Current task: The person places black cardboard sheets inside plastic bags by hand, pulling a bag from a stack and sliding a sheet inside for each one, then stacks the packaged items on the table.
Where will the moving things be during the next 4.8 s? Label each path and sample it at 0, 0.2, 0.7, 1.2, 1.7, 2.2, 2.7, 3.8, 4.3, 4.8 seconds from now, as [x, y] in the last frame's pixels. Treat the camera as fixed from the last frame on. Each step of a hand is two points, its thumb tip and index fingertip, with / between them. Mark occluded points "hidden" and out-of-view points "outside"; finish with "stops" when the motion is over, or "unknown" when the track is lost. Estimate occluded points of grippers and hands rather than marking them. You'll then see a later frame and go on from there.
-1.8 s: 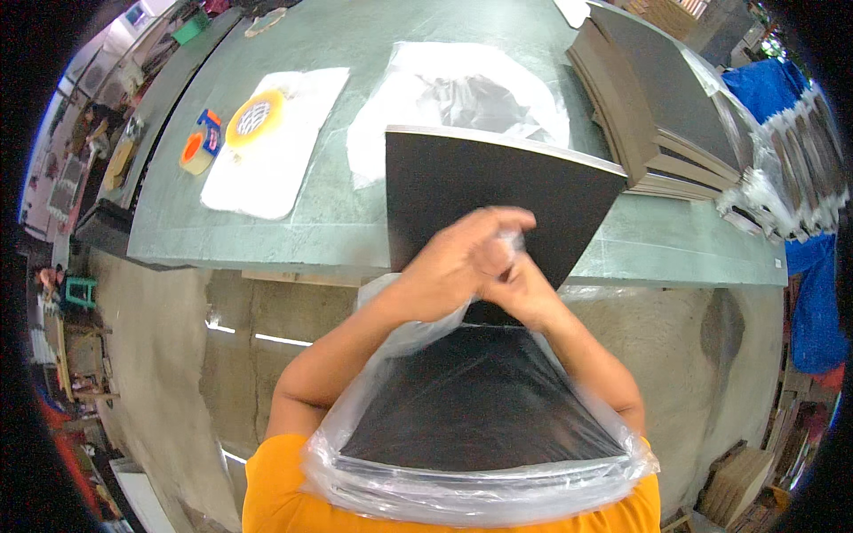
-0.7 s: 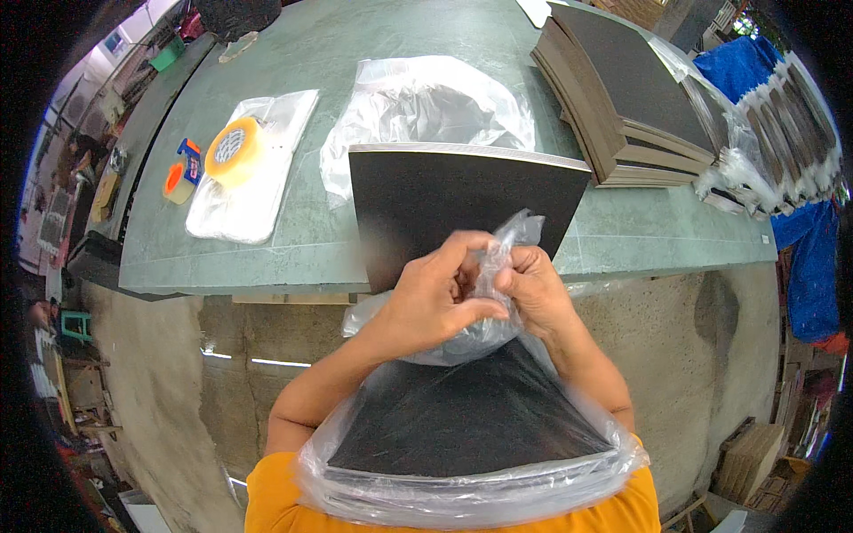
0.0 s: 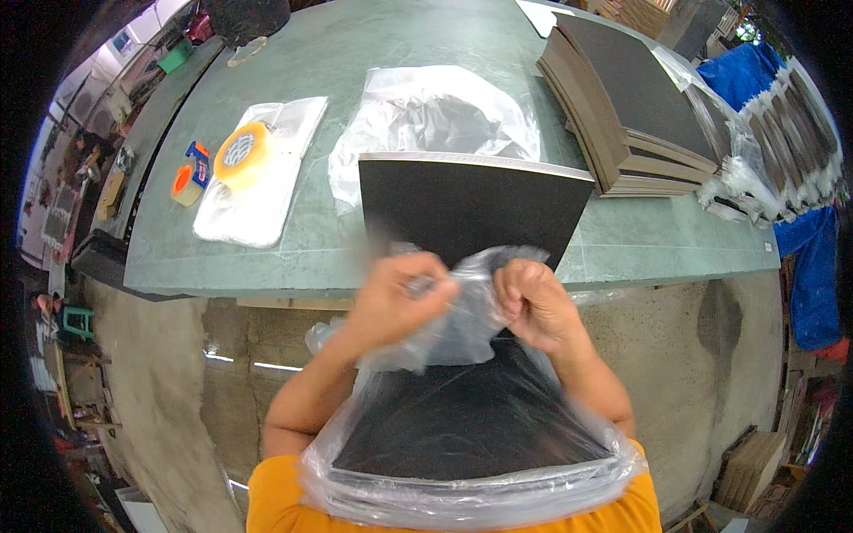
black and white cardboard sheet: [469, 220] [469, 220] [469, 220] [469, 220] [469, 220] [469, 220] [461, 273] [460, 330] [465, 416] [474, 423]
clear plastic bag: [460, 313] [342, 270] [442, 294] [429, 260] [491, 273] [498, 334] [415, 228] [460, 328] [465, 412] [472, 423]
clear plastic bag: hidden hidden hidden [315, 291] [329, 302] [346, 313] [339, 287] hidden [329, 330] [436, 315]
left hand: [437, 288]/[428, 286] [328, 239]/[323, 245] [429, 276]/[420, 276] [325, 225]/[318, 217] [462, 261]/[470, 262] [428, 370]/[421, 360] [308, 192]/[304, 168] [369, 327]/[372, 322] [442, 348]/[437, 343] [444, 295]/[441, 192]
right hand: [525, 273]/[509, 292] [552, 279]/[542, 304] [492, 284]/[489, 278] [545, 273]/[531, 295] [501, 297]/[486, 292] [534, 365]/[536, 340] [570, 239]/[557, 203] [545, 315]/[544, 299] [475, 375]/[472, 359] [486, 366]/[474, 342]

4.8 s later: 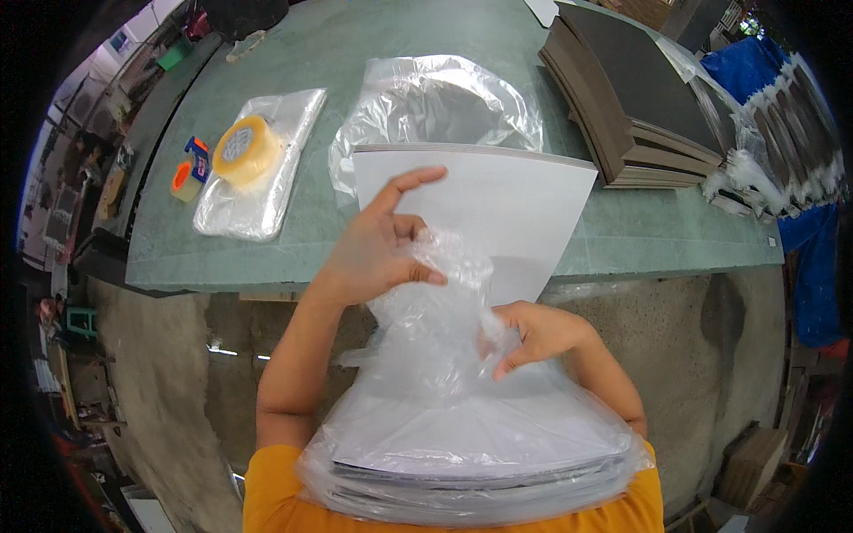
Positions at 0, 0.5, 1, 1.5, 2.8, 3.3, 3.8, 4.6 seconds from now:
black and white cardboard sheet: [477, 220] [477, 220] [477, 220] [477, 220] [460, 257] [464, 367] [465, 396] [462, 377]
clear plastic bag: [437, 306] [499, 284] [473, 217] [564, 286] [457, 205] [470, 372] [465, 398] [462, 380]
bunch of clear plastic bags: [437, 107] [437, 107] [437, 107] [437, 107] [437, 107] [437, 107] [437, 107] [458, 99]
left hand: [446, 286]/[442, 181] [478, 291]/[460, 281] [434, 261]/[428, 252] [450, 230]/[460, 227] [320, 211]/[353, 160] [375, 344]/[384, 337] [431, 370]/[441, 352] [390, 292]/[385, 273]
right hand: [488, 359]/[476, 334] [516, 299]/[503, 299] [533, 293]/[531, 290] [519, 348]/[496, 352] [619, 226]/[606, 192] [526, 337]/[521, 331] [498, 364]/[488, 348] [534, 69]/[526, 72]

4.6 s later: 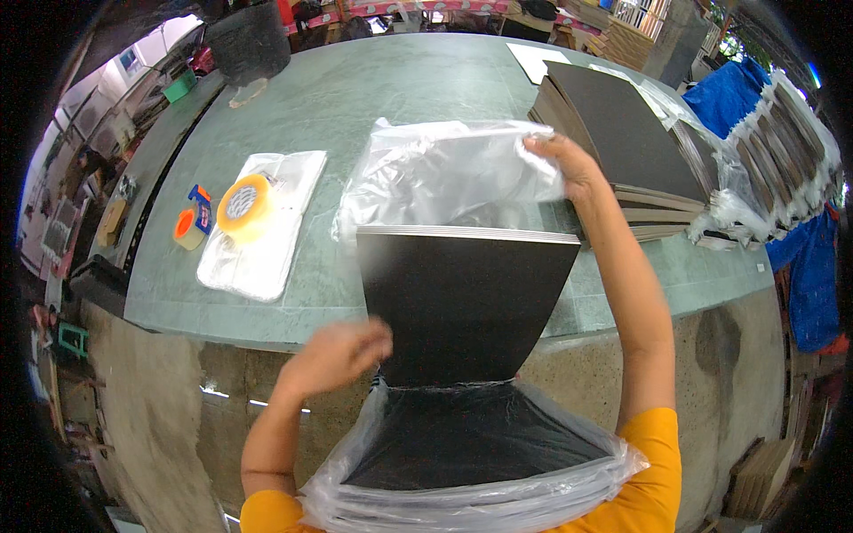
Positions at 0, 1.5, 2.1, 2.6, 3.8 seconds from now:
bunch of clear plastic bags: [450, 173] [664, 170] [664, 341] [438, 316] [473, 322]
left hand: [389, 359]/[384, 340] [351, 223]/[352, 215] [391, 153]/[374, 154] [394, 260]/[390, 223] [469, 304]/[456, 240]
right hand: [521, 142]/[514, 142] [746, 129]/[735, 110] [706, 154]/[689, 112] [536, 325]/[510, 284] [544, 315]/[547, 309]

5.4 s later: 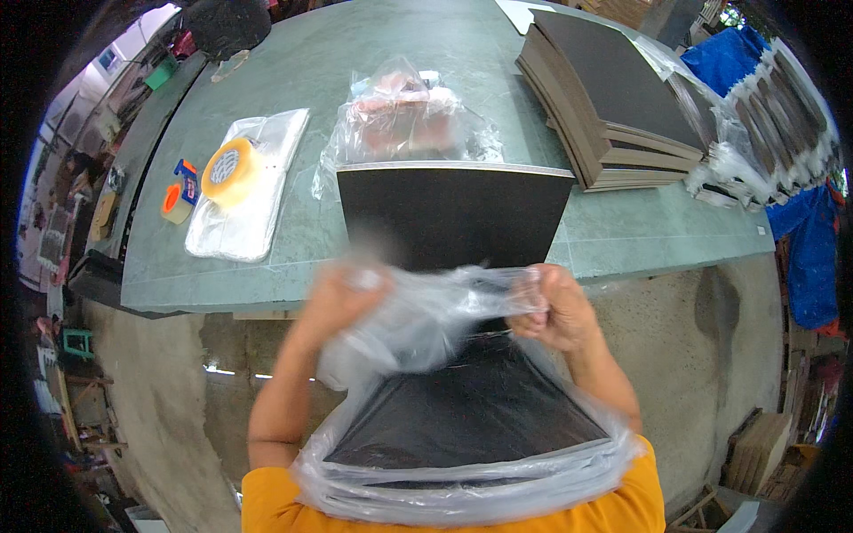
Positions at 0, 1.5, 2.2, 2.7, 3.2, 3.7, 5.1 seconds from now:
black and white cardboard sheet: [450, 229] [450, 229] [447, 284] [446, 321] [467, 302] [467, 416] [460, 413]
bunch of clear plastic bags: [386, 333] [315, 328] [316, 306] [299, 333] [325, 374] [323, 348] [364, 317]
clear plastic bag: [473, 293] [458, 313] [433, 244] [424, 288] [468, 298] [464, 415] [460, 416]
left hand: [385, 284]/[379, 277] [385, 370]/[382, 362] [320, 240]/[337, 203] [318, 286]/[330, 260] [368, 343]/[370, 334] [425, 381]/[429, 377] [495, 305]/[491, 252]
right hand: [544, 277]/[534, 302] [577, 269]/[574, 258] [603, 255]/[600, 227] [622, 298]/[629, 274] [520, 335]/[524, 326] [487, 392]/[467, 375] [507, 277]/[500, 289]

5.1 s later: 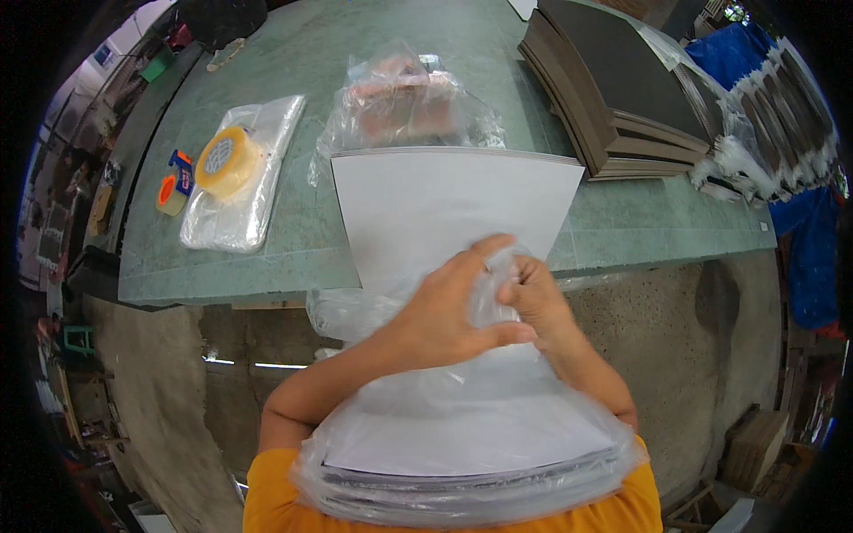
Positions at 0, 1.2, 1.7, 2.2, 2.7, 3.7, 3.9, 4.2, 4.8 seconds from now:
black and white cardboard sheet: [450, 213] [450, 213] [450, 213] [450, 213] [450, 213] [426, 272] [436, 293] [461, 279] [447, 433]
bunch of clear plastic bags: [357, 314] [320, 317] [311, 302] [367, 356] [323, 281] [295, 331] [304, 345] [322, 319] [341, 333]
clear plastic bag: [493, 293] [427, 271] [482, 315] [446, 377] [493, 283] [428, 233] [428, 293] [466, 276] [441, 433]
left hand: [493, 301]/[489, 244] [320, 238]/[311, 233] [468, 315]/[470, 313] [395, 329]/[401, 328] [418, 342]/[418, 332] [305, 225]/[327, 180] [312, 290]/[333, 256] [374, 336]/[381, 322] [452, 408]/[461, 398]
right hand: [506, 270]/[499, 282] [559, 263]/[545, 276] [509, 290]/[499, 262] [496, 364]/[495, 363] [557, 296]/[554, 279] [607, 244]/[597, 201] [611, 283]/[599, 253] [520, 327]/[515, 322] [499, 417]/[464, 393]

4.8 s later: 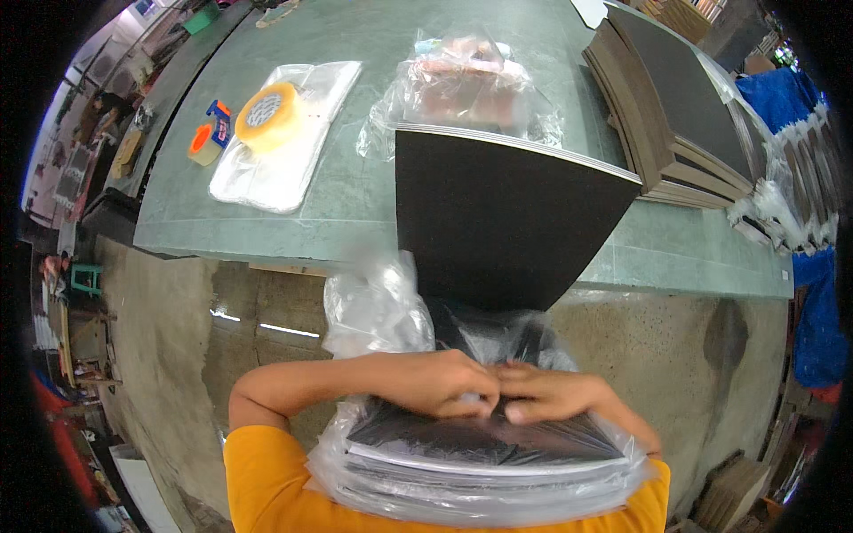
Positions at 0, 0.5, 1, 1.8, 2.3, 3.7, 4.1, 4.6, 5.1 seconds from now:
black and white cardboard sheet: [500, 224] [500, 224] [500, 224] [500, 224] [500, 224] [500, 224] [500, 224] [502, 256] [503, 262]
bunch of clear plastic bags: [376, 309] [455, 281] [456, 310] [494, 298] [351, 238] [390, 354] [343, 253] [374, 255] [369, 268]
clear plastic bag: hidden hidden hidden hidden [510, 293] [553, 339] [498, 298] [471, 183] [520, 215]
left hand: [479, 402]/[488, 392] [488, 159]/[496, 162] [507, 206]/[495, 204] [529, 308]/[541, 236] [318, 220]/[316, 206] [430, 347]/[425, 347] [398, 315]/[401, 305] [338, 157]/[343, 115] [367, 198]/[398, 151]
right hand: [521, 417]/[488, 388] [499, 306]/[493, 304] [572, 353]/[530, 297] [567, 286]/[564, 296] [613, 281]/[609, 277] [591, 390]/[554, 389] [587, 333]/[588, 320] [608, 243]/[597, 199] [661, 265]/[664, 238]

